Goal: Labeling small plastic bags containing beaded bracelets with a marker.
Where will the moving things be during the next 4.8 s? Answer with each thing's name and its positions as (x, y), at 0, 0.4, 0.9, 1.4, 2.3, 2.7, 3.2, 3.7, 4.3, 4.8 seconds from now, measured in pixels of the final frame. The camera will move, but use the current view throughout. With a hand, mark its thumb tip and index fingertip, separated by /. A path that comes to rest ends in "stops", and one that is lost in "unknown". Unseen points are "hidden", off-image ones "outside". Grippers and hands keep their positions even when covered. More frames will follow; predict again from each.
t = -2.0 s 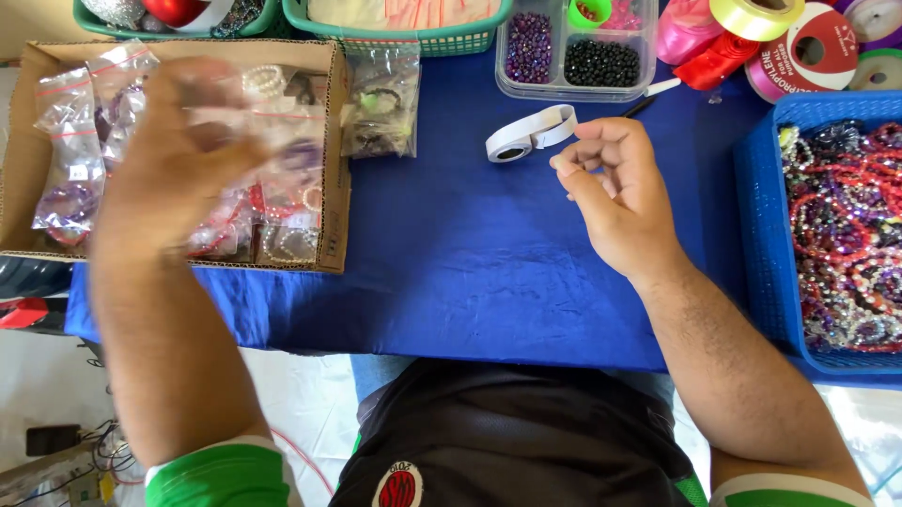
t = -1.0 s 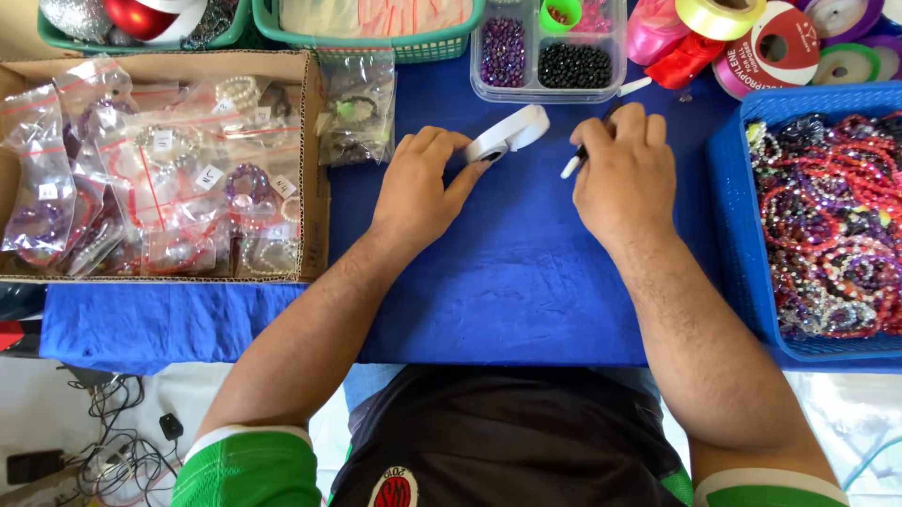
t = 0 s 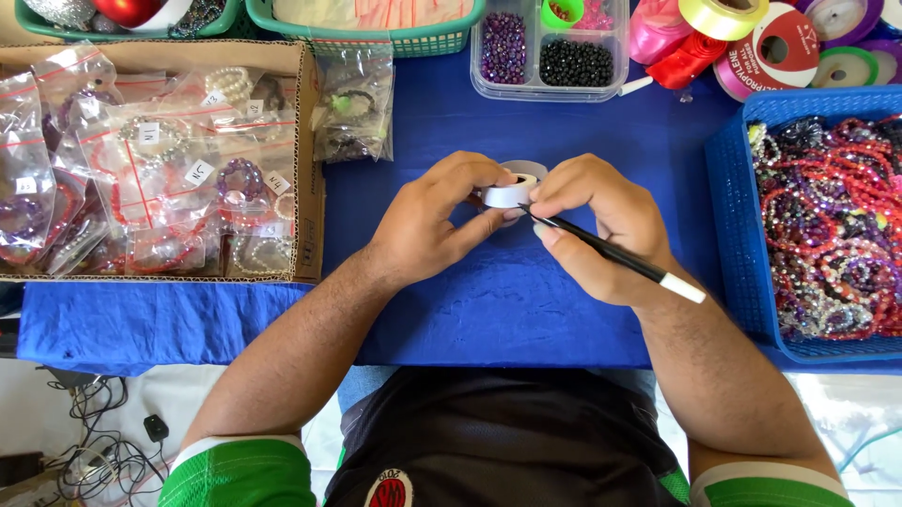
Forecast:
black marker with white end: (612, 251) (605, 245) (603, 244) (605, 243) (619, 237) (613, 242) (629, 238) (610, 167) (583, 123) (583, 123)
white sticker marked N6: hidden hidden hidden hidden (513, 195) (513, 193) (514, 194) (508, 190) (504, 179) (511, 178)
left hand: (504, 219)/(503, 179) (498, 217)/(508, 178) (502, 221)/(514, 180) (504, 223)/(514, 180) (504, 217)/(512, 176) (504, 216)/(511, 175) (502, 216)/(510, 174) (502, 209)/(503, 174) (492, 202)/(499, 163) (494, 200)/(502, 162)
right hand: (545, 226)/(547, 213) (539, 213)/(554, 209) (536, 215)/(553, 211) (537, 215)/(554, 211) (548, 209)/(564, 204) (542, 209)/(559, 205) (551, 205)/(564, 203) (608, 134)/(619, 110) (565, 152)/(576, 121) (512, 190)/(530, 159)

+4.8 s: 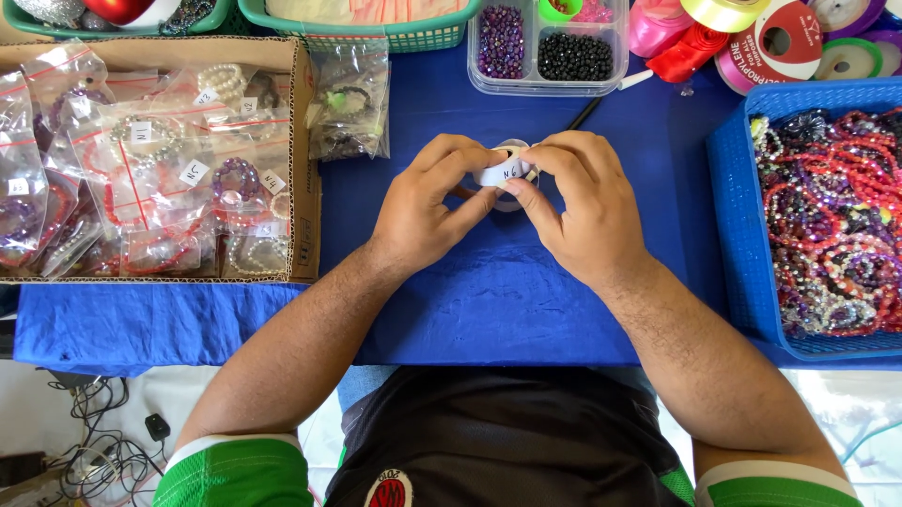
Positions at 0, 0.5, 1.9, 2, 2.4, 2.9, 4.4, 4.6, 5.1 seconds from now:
white sticker marked N6: (509, 173) (515, 169) (517, 169) (518, 169) (519, 168) (517, 166) (554, 115) (554, 117) (546, 120)
clear bag with black bracelet and green charm: (350, 97) (350, 97) (350, 97) (350, 97) (350, 97) (350, 97) (350, 97) (350, 97) (365, 83)
left hand: (492, 195)/(500, 156) (490, 194)/(503, 152) (499, 191)/(502, 156) (499, 193)/(504, 162) (496, 201)/(504, 165) (499, 195)/(501, 154) (488, 172)/(484, 132) (449, 151)/(450, 117) (378, 131)/(374, 111)
right hand: (510, 185)/(528, 154) (525, 171)/(539, 164) (518, 176)/(534, 141) (515, 180)/(530, 146) (509, 182)/(527, 145) (515, 175)/(530, 160) (541, 165)/(569, 124) (543, 167)/(569, 126) (537, 169)/(560, 129)

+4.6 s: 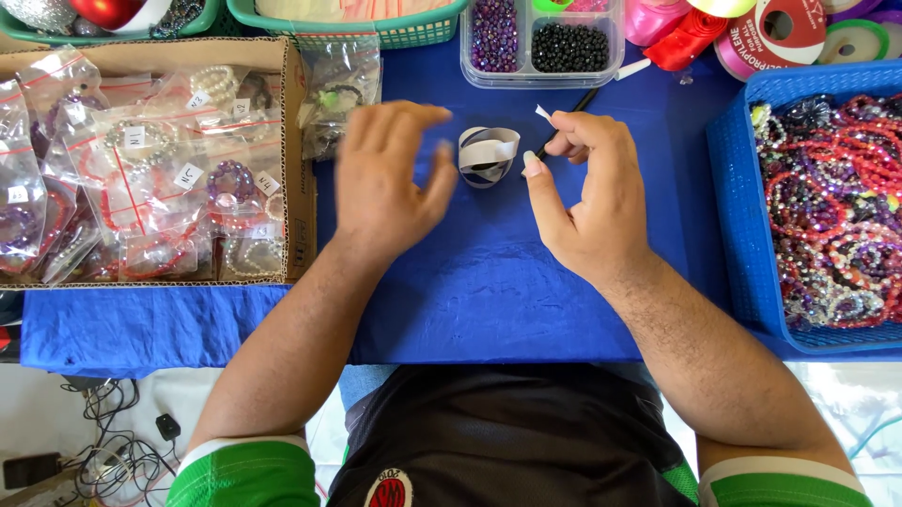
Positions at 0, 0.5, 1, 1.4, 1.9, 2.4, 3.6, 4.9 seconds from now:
white sticker marked N6: (543, 113) (534, 116) (515, 173) (504, 186) (502, 183) (499, 188) (424, 163) (181, 161)
clear bag with black bracelet and green charm: (340, 90) (353, 84) (471, 137) (478, 182) (486, 183) (488, 182) (414, 153) (162, 179)
left hand: (440, 150)/(439, 116) (368, 131)/(364, 112) (403, 124)/(420, 122) (439, 146)/(451, 150) (450, 157)/(459, 151) (483, 197)/(466, 154) (408, 172)/(380, 121) (468, 182)/(468, 152)
right hand: (533, 164)/(558, 122) (528, 166)/(549, 126) (531, 185)/(543, 171) (523, 188)/(528, 184) (511, 185)/(526, 176) (516, 185)/(547, 118) (551, 168)/(580, 114) (511, 172)/(508, 144)

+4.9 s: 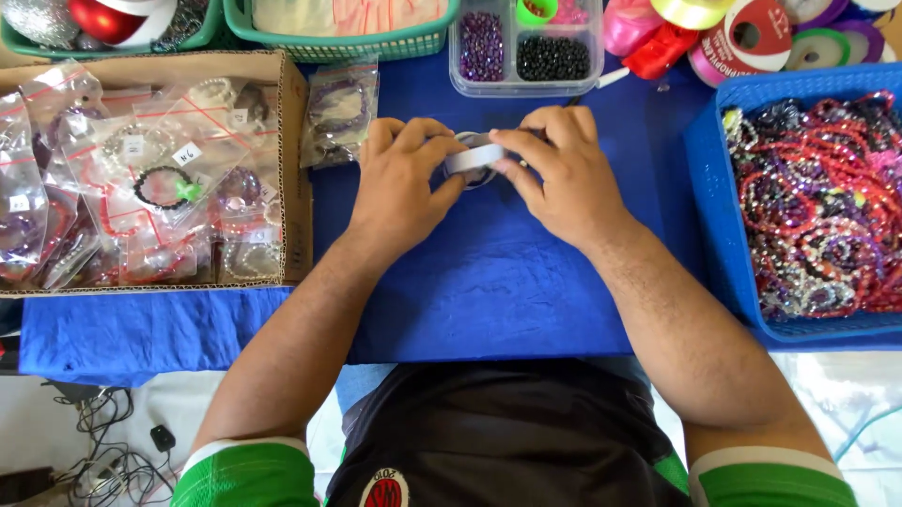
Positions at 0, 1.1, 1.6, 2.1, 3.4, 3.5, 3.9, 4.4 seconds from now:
white label roll: (474, 158) (488, 167) (483, 175) (481, 182) stops
black marker with white end: (571, 104) (576, 139) (609, 181) (569, 230) (563, 223) (567, 226) (568, 223) (573, 216)
left hand: (457, 177)/(457, 148) (475, 193)/(484, 156) (469, 198)/(477, 162) (475, 203)/(483, 166) (479, 209)/(493, 170) (479, 209)/(493, 170) (478, 208)/(491, 169) (475, 205)/(488, 163)
right hand: (497, 167)/(494, 139) (570, 125)/(580, 117) (575, 153)/(577, 160) (515, 205)/(521, 191) (508, 201)/(520, 194) (511, 204)/(522, 199) (514, 198)/(525, 192) (517, 196)/(525, 188)

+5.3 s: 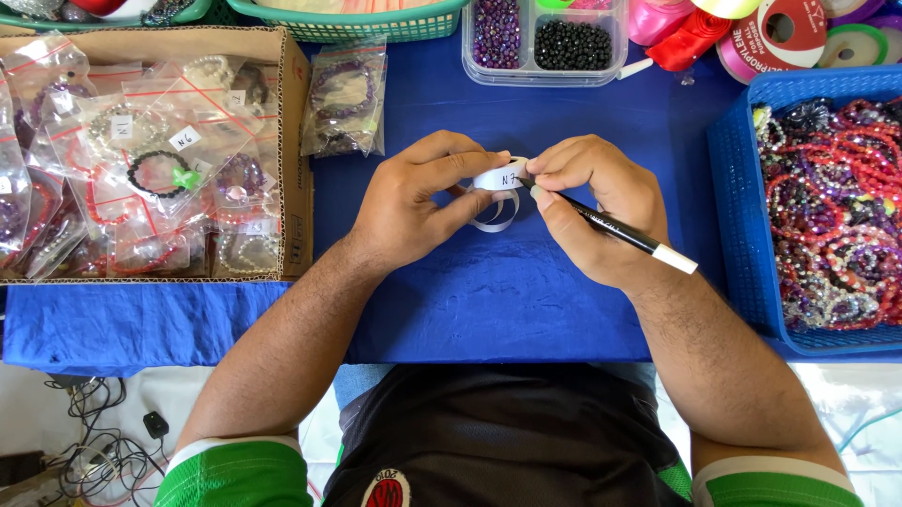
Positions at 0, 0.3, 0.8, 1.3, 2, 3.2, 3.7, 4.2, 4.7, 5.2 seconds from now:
white label roll: (499, 177) (497, 162) (490, 158) (491, 160) (492, 162) (491, 158) (488, 158) (484, 130) (482, 118) (478, 118)
black marker with white end: (607, 225) (639, 195) (609, 99) stops
white sticker marked N7: (507, 179) (498, 161) (490, 155) (491, 157) (503, 158) (507, 155) (508, 158) (550, 104) (537, 112) (536, 115)
left hand: (492, 201)/(506, 158) (487, 182)/(496, 142) (484, 175)/(484, 136) (479, 177)/(482, 142) (488, 183)/(498, 142) (495, 184)/(492, 146) (494, 187)/(494, 146) (478, 152)/(477, 111) (473, 135)/(461, 95) (418, 105)/(401, 73)
right hand: (540, 193)/(552, 188) (594, 127)/(606, 104) (619, 148)/(625, 98) (495, 186)/(510, 133) (511, 170)/(514, 133) (511, 161)/(522, 146) (515, 164)/(522, 157) (541, 147)/(566, 110) (534, 159)/(552, 116) (535, 160)/(550, 118)

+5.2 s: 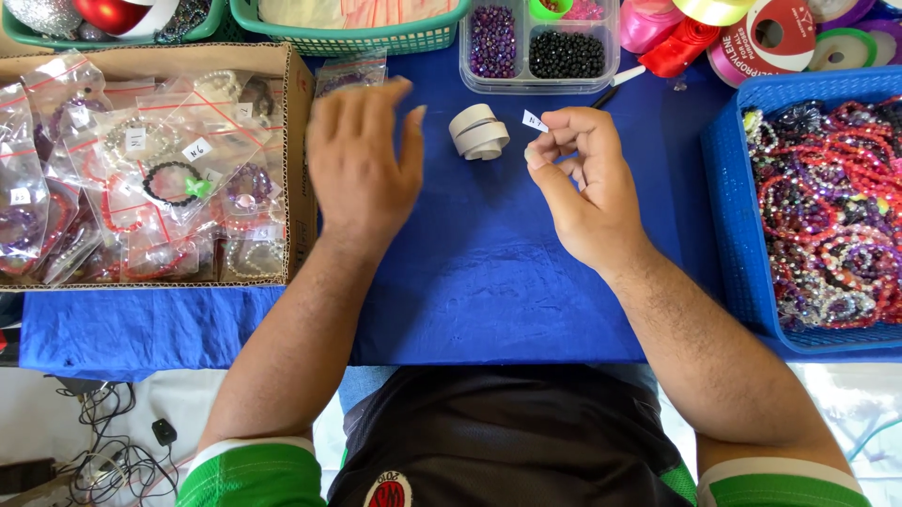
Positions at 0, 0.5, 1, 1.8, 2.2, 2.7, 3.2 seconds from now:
white sticker marked N7: (534, 121) (531, 125) (538, 158) (503, 174) (507, 181) stops
clear bag with purple bead bracelet: (351, 76) (357, 93) (473, 119) (491, 172) (488, 175) (502, 172) (503, 173)
left hand: (420, 113)/(403, 83) (374, 137)/(365, 120) (403, 124)/(424, 120) (488, 179)/(484, 145) (490, 187)/(484, 149) stops
right hand: (534, 164)/(548, 124) (530, 167)/(546, 129) (564, 165)/(568, 160) (514, 176)/(521, 171) (525, 164)/(535, 146) (527, 176)/(551, 114) (523, 177)/(555, 113)

